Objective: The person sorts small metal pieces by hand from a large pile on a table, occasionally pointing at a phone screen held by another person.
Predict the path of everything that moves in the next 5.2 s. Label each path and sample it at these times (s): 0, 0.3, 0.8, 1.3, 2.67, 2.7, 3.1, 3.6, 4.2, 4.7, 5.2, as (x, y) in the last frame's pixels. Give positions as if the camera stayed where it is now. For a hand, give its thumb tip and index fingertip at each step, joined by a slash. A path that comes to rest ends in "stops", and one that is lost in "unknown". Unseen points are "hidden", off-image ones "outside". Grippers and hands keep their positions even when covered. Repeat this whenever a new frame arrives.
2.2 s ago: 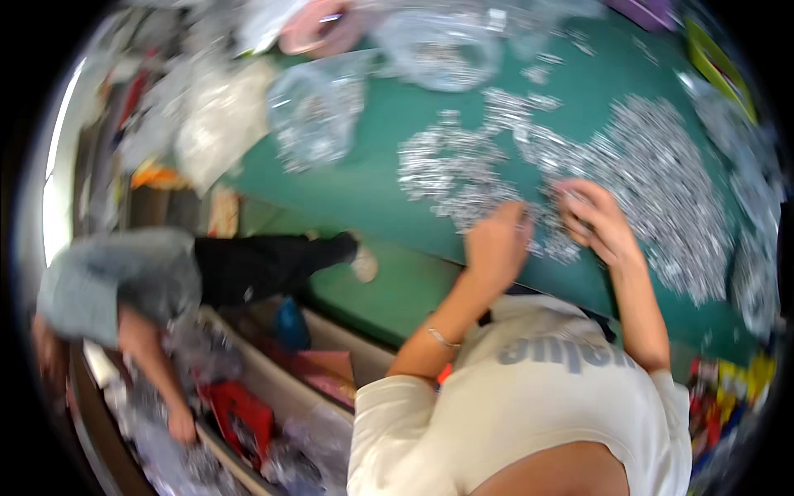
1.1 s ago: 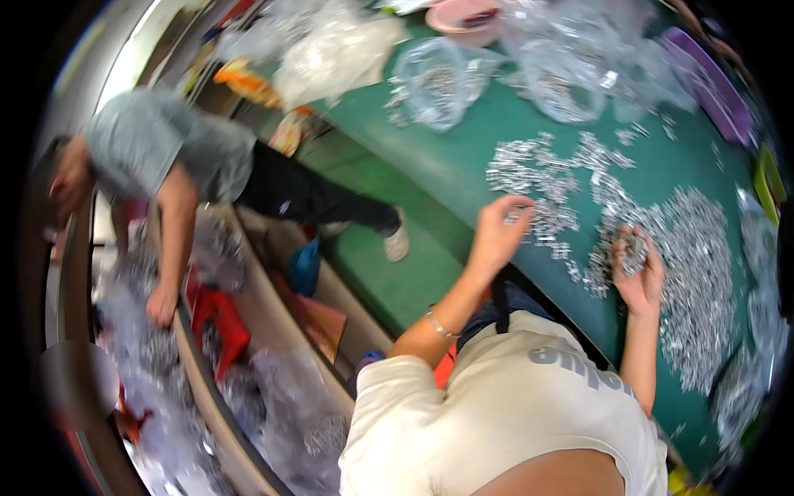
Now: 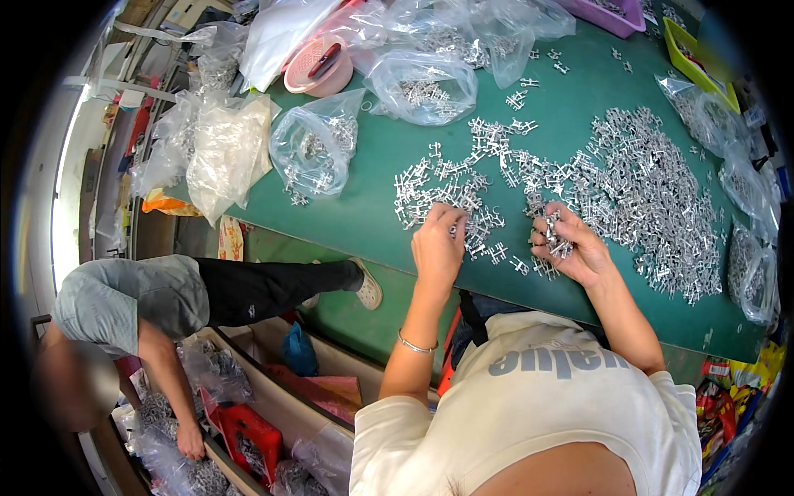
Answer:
handful of small metal pieces: (555, 236) (561, 237) (562, 238) (574, 239) (570, 230) (570, 229) (572, 230) (567, 228) (565, 234) (562, 228) (558, 228)
left hand: (458, 215)/(456, 210) (445, 180)/(435, 175) (441, 191)/(444, 192) (415, 151)/(413, 141) (457, 144)/(448, 126) (452, 151)/(443, 133) (441, 186)/(434, 173) (455, 175)/(448, 171) (439, 179)/(434, 168) (440, 175)/(435, 165) (292, 256)/(274, 260)
right hand: (558, 222)/(547, 209) (565, 213)/(556, 215) (558, 215)/(548, 215) (574, 213)/(563, 218) (569, 202)/(559, 208) (570, 202)/(560, 207) (568, 201)/(558, 209) (563, 199)/(552, 205) (558, 203)/(548, 208) (554, 202)/(543, 208) (549, 203)/(538, 209)

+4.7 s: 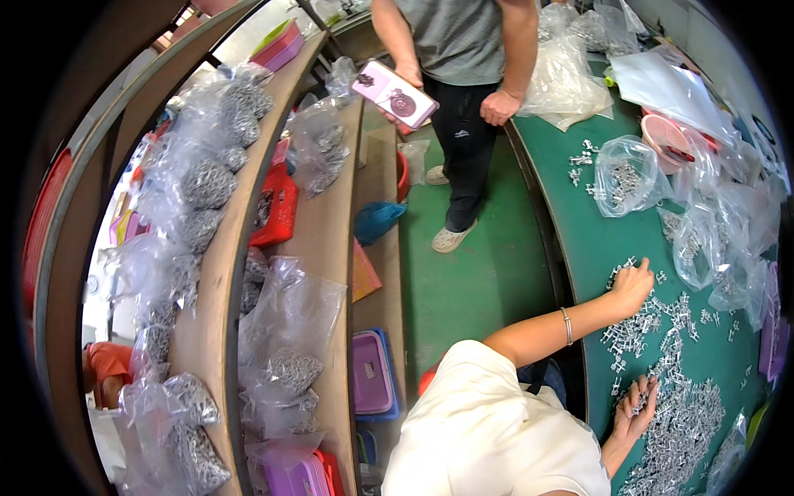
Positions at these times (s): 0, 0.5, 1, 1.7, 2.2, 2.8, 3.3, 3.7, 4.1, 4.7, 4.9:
handful of small metal pieces: (641, 401) (643, 397) (607, 395) (594, 388) (618, 333) (632, 334) (629, 331) (628, 313) (638, 317) (642, 321) (647, 319)
left hand: (634, 287)/(640, 280) (545, 196)/(533, 180) (427, 142)/(394, 116) (454, 169)/(431, 145) (599, 262)/(610, 249) (617, 287)/(625, 280) (611, 269)/(615, 261) (609, 260)/(611, 254) (614, 266)/(616, 259) (617, 263)/(619, 257) (620, 262)/(623, 253)
right hand: (656, 384)/(650, 379) (657, 380)/(652, 375) (615, 376)/(609, 370) (598, 371)/(592, 365) (612, 320)/(612, 317) (628, 321)/(627, 318) (624, 313)/(622, 313) (622, 299)/(621, 297) (632, 299)/(631, 296) (637, 302)/(636, 300) (640, 301)/(641, 299)

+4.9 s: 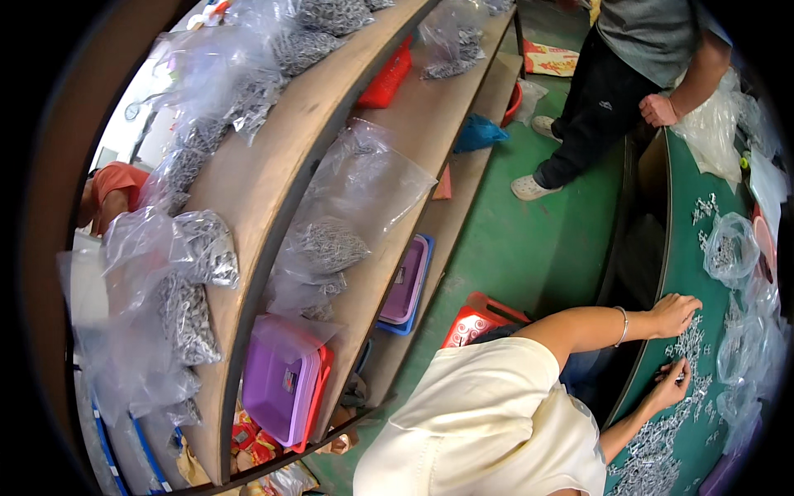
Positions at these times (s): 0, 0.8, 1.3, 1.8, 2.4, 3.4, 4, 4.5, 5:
handful of small metal pieces: (677, 377) (674, 393) (669, 394) (672, 394) (662, 396) (674, 386) (662, 436) (673, 403) (676, 392)
small bunch of metal pieces: hidden hidden hidden hidden (679, 313) hidden hidden (673, 321) (668, 328)
left hand: (689, 315)/(695, 309) (689, 327)/(696, 315) (685, 327)/(693, 314) (688, 323)/(694, 313) (683, 310)/(688, 304) (675, 339)/(686, 332) (651, 350)/(662, 340) (673, 333)/(674, 329) (669, 340)/(683, 329)
right hand: (683, 359)/(682, 357) (684, 377)/(682, 376) (680, 378)/(678, 375) (683, 378)/(682, 375) (666, 378)/(667, 373) (679, 380)/(687, 378) (664, 427)/(668, 427) (676, 397)/(676, 397) (676, 380)/(683, 377)

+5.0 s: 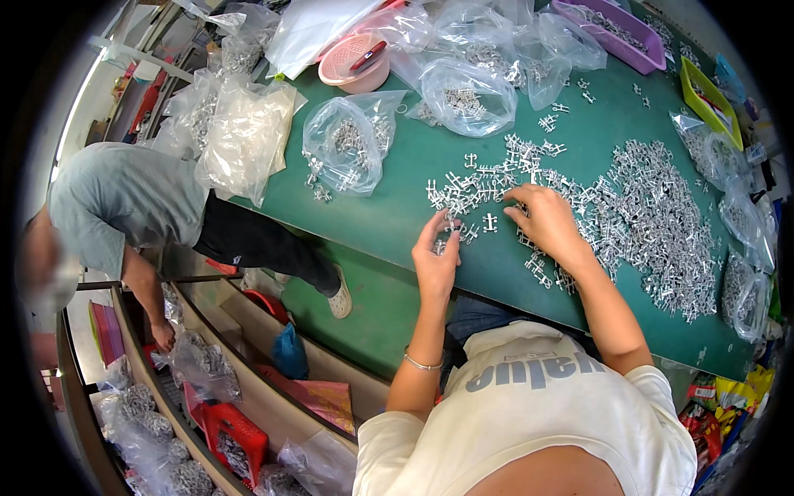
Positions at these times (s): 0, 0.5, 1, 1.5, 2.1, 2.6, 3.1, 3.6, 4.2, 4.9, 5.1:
handful of small metal pieces: (524, 208) (512, 224) (527, 236) (540, 250) (546, 256) (551, 255) (548, 233) (544, 222) (550, 236) (544, 277) (543, 287)
small bunch of metal pieces: (444, 238) (454, 254) (475, 256) (503, 275) (495, 271) (510, 277) (494, 280) (509, 253) (516, 268) (499, 277) (491, 281)
left hand: (458, 235)/(447, 209) (477, 246)/(466, 223) (490, 262)/(493, 251) (510, 270)/(517, 271) (500, 265)/(505, 266) (508, 272)/(515, 285) (493, 254)/(504, 272) (495, 234)/(510, 252) (508, 239)/(521, 259) (499, 268)/(510, 274) (498, 274)/(503, 265)
right hand: (509, 213)/(506, 199) (495, 217)/(493, 222) (509, 232)/(507, 235) (527, 238)/(525, 242) (535, 246)/(538, 250) (540, 247)/(544, 249) (528, 234)/(526, 231) (526, 216)/(523, 210) (540, 222)/(534, 222) (534, 262)/(529, 263) (531, 263)/(526, 267)

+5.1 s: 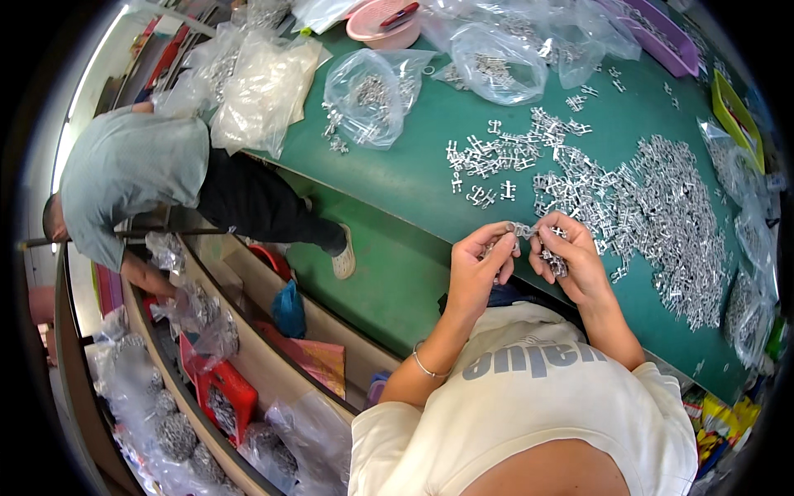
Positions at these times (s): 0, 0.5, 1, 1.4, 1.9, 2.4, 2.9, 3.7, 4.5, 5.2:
handful of small metal pieces: (553, 255) (550, 257) (561, 247) (569, 248) (577, 243) (569, 234) (567, 252) (563, 256) (556, 230) hidden
small bunch of metal pieces: (501, 242) (491, 253) (499, 243) (519, 242) (520, 230) (529, 231) (519, 236) (502, 246) hidden hidden
left hand: (509, 235)/(515, 228) (502, 239)/(501, 231) (510, 239)/(513, 232) (523, 235)/(518, 225) (533, 230)/(532, 228) (532, 224)/(534, 225) (526, 233)/(532, 233) (515, 236)/(516, 231) (518, 214)/(516, 219) (578, 241)/(576, 234)
right hand: (544, 229)/(538, 233) (537, 242)/(534, 244) (546, 233)/(543, 237) (562, 226)/(562, 233) (572, 211)/(569, 218) (562, 215)/(560, 217) (554, 234)/(557, 240) (540, 247)/(543, 243) (540, 235)/(542, 234) (578, 260)/(581, 266)

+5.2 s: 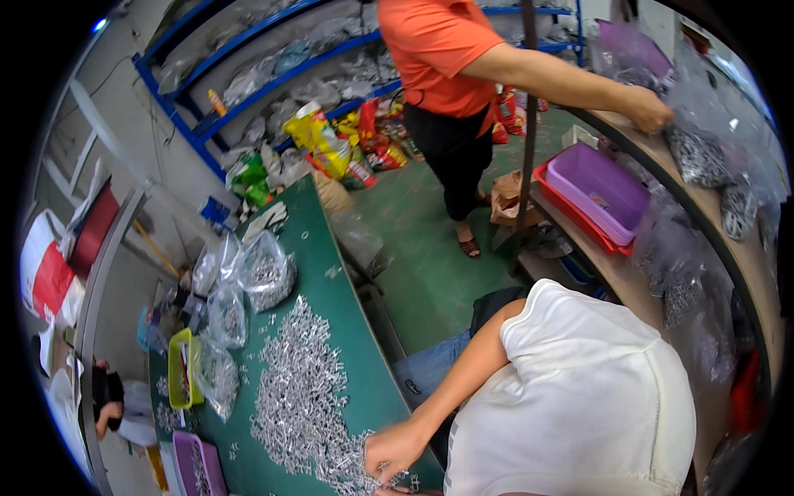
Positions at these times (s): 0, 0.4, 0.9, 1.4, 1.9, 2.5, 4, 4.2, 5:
small bunch of metal pieces: hidden hidden hidden hidden hidden outside outside outside (413, 488)
small bunch of metal pieces: hidden hidden hidden hidden hidden (372, 490) (341, 429) (339, 433) (378, 444)
left hand: (380, 491)/(379, 488) outside outside outside outside outside outside outside (402, 490)/(396, 485)
right hand: (389, 484)/(390, 474) (370, 480)/(369, 482) outside outside outside outside (349, 437)/(335, 432) (342, 443)/(328, 441) (368, 458)/(378, 461)

